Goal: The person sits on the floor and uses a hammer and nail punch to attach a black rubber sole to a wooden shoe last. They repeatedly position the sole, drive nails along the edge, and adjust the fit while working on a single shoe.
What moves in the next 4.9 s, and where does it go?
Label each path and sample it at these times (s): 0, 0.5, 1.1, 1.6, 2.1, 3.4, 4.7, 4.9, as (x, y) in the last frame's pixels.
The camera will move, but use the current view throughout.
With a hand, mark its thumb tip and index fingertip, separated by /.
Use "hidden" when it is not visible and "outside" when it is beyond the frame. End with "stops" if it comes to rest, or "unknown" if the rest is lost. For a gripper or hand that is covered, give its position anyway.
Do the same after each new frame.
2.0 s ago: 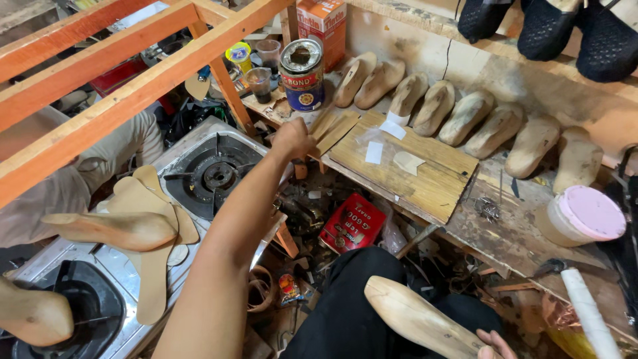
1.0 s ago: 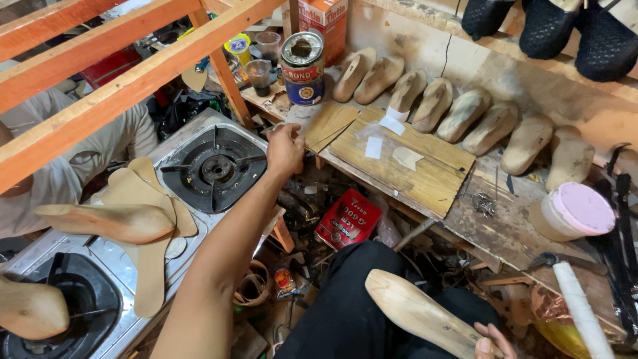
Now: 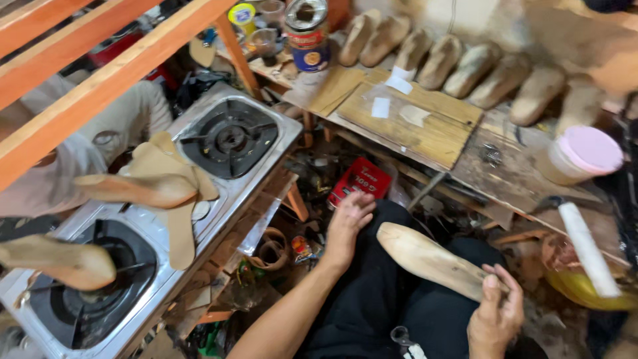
wooden shoe last: (435, 262) (427, 252) (394, 230) (394, 230) (394, 230) (455, 268) stops
left hand: (357, 213)/(364, 195) (343, 233)/(380, 220) (449, 324)/(468, 295) (434, 299)/(452, 289) (468, 334)/(490, 300) (421, 244)/(422, 229) stops
right hand: (491, 274)/(499, 266) (477, 301)/(486, 281) (497, 274)/(451, 280) (456, 265)/(432, 264) (392, 276)/(389, 278) (391, 279)/(391, 276) stops

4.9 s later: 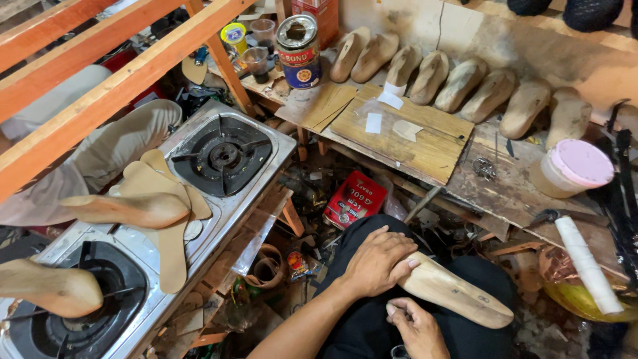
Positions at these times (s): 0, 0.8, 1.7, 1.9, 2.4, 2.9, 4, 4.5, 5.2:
wooden shoe last: (451, 291) (434, 279) (429, 275) (433, 278) (422, 272) (430, 272) (429, 271) (429, 272) (436, 277)
pincers with white wrapped handles: hidden (406, 358) (406, 358) (406, 358) (406, 358) (406, 358) hidden outside outside
left hand: (414, 264)/(414, 247) (307, 260)/(318, 255) (384, 283)/(377, 243) (387, 286)/(382, 245) (375, 286)/(371, 247) (387, 287)/(385, 254) (418, 352)/(423, 349) outside (397, 272)/(390, 240)
right hand: (384, 301)/(384, 297) (490, 278)/(493, 276) (498, 289)/(484, 282) (502, 299)/(487, 290) (486, 278)/(473, 271) (497, 275)/(481, 276) (494, 271)/(481, 272) (493, 278)/(480, 273) (490, 290)/(481, 283)

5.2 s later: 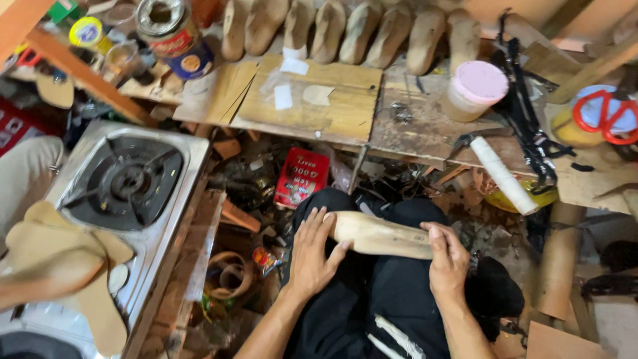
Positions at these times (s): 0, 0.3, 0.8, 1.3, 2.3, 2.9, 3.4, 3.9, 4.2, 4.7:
wooden shoe last: (379, 236) (368, 238) (370, 243) (368, 241) (382, 242) (361, 241) (378, 237) (385, 238) stops
left hand: (344, 243)/(328, 213) (341, 240)/(330, 216) (347, 243)/(335, 214) (354, 253)/(338, 212) (353, 254)/(337, 217) (345, 255)/(333, 221) (351, 246)/(331, 209) (346, 244)/(333, 213) (347, 244)/(335, 215) (353, 239)/(339, 205)
right hand: (433, 229)/(424, 224) (426, 231)/(420, 227) (448, 251)/(455, 241) (549, 321)/(562, 313) (468, 292)/(474, 276) (411, 255)/(416, 233) (425, 250)/(429, 227) (448, 231)/(455, 213) (469, 234)/(474, 218) (484, 211)/(491, 191)

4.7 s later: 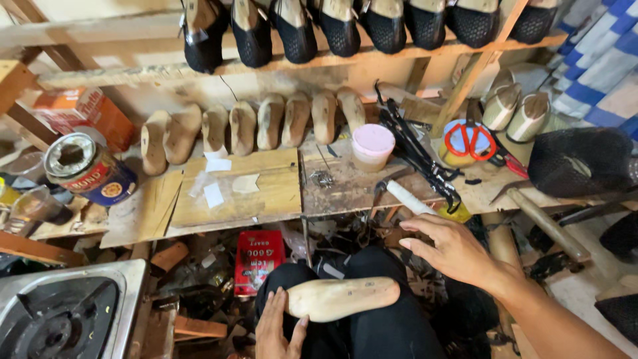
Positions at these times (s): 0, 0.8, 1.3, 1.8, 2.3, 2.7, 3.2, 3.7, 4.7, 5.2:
black mesh shoe upper: (580, 163) (580, 163) (590, 156) (488, 214) (320, 297) (328, 304) (327, 302) (322, 301) (317, 298) (317, 298)
left hand: (308, 313)/(283, 283) (321, 288)/(286, 262) (326, 297)/(288, 267) (335, 342)/(313, 294) (289, 312)/(298, 308) (282, 314)/(294, 313) (280, 303)/(280, 311) (277, 297)/(275, 309) outside (264, 284)/(258, 279)
right hand: (406, 245)/(406, 225) (479, 235)/(481, 219) (550, 165)/(560, 139) (563, 234)/(565, 202) (408, 283)/(407, 262) (392, 299)/(389, 267) (392, 304)/(389, 273) (388, 303)/(386, 274) outside/(369, 340) outside/(365, 342)

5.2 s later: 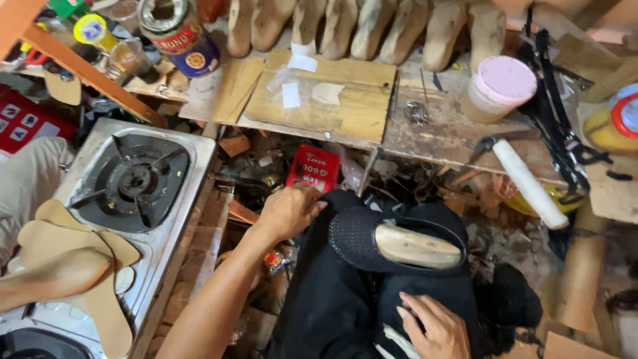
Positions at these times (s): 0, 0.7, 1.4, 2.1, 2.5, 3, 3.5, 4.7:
black mesh shoe upper: (379, 242) (379, 242) (379, 242) (379, 242) (379, 242) (379, 242) (379, 242) (423, 265)
clear plastic strip: (278, 81) (278, 81) (287, 79) (295, 77) (296, 56) (410, 204) (434, 226) (496, 275)
left hand: (323, 205)/(318, 198) (244, 98)/(233, 91) (310, 83)/(310, 80) (307, 69)/(303, 66) (305, 49)/(304, 47) (400, 204)/(406, 200) (314, 115)/(312, 80) (376, 261)/(370, 261)
right hand: (401, 310)/(404, 294) (399, 298)/(398, 280) (401, 296)/(401, 279) (403, 308)/(404, 291) (398, 302)/(398, 287) (427, 231)/(447, 201) (460, 243)/(456, 232) (520, 283)/(524, 283)

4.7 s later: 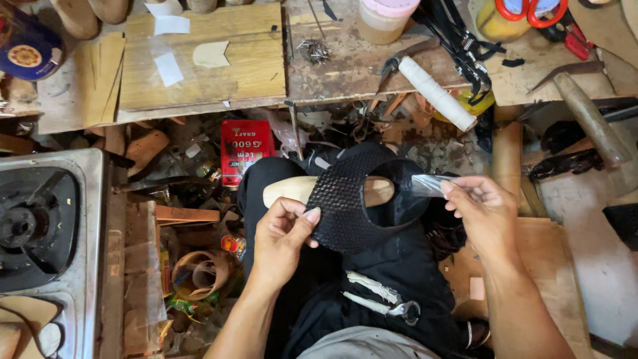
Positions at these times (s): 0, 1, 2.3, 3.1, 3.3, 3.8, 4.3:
wooden shoe last: (304, 190) (304, 190) (327, 197) (337, 198) (338, 199) (344, 218) (342, 234)
black mesh shoe upper: (354, 201) (339, 206) (305, 200) (311, 200) (311, 202) (312, 217) (317, 223)
clear plastic strip: (429, 185) (413, 185) hidden hidden hidden hidden hidden
left hand: (314, 213)/(309, 215) (293, 216)/(288, 216) (261, 196)/(256, 205) (261, 198)/(260, 205) (263, 202)/(261, 209) (256, 225)/(251, 229) (254, 239)/(251, 242)
right hand: (447, 186)/(451, 184) (419, 178)/(426, 178) (387, 199)/(388, 181) (395, 194)/(395, 179) (392, 192)/(391, 175) (406, 218)/(402, 194) (403, 231)/(403, 207)

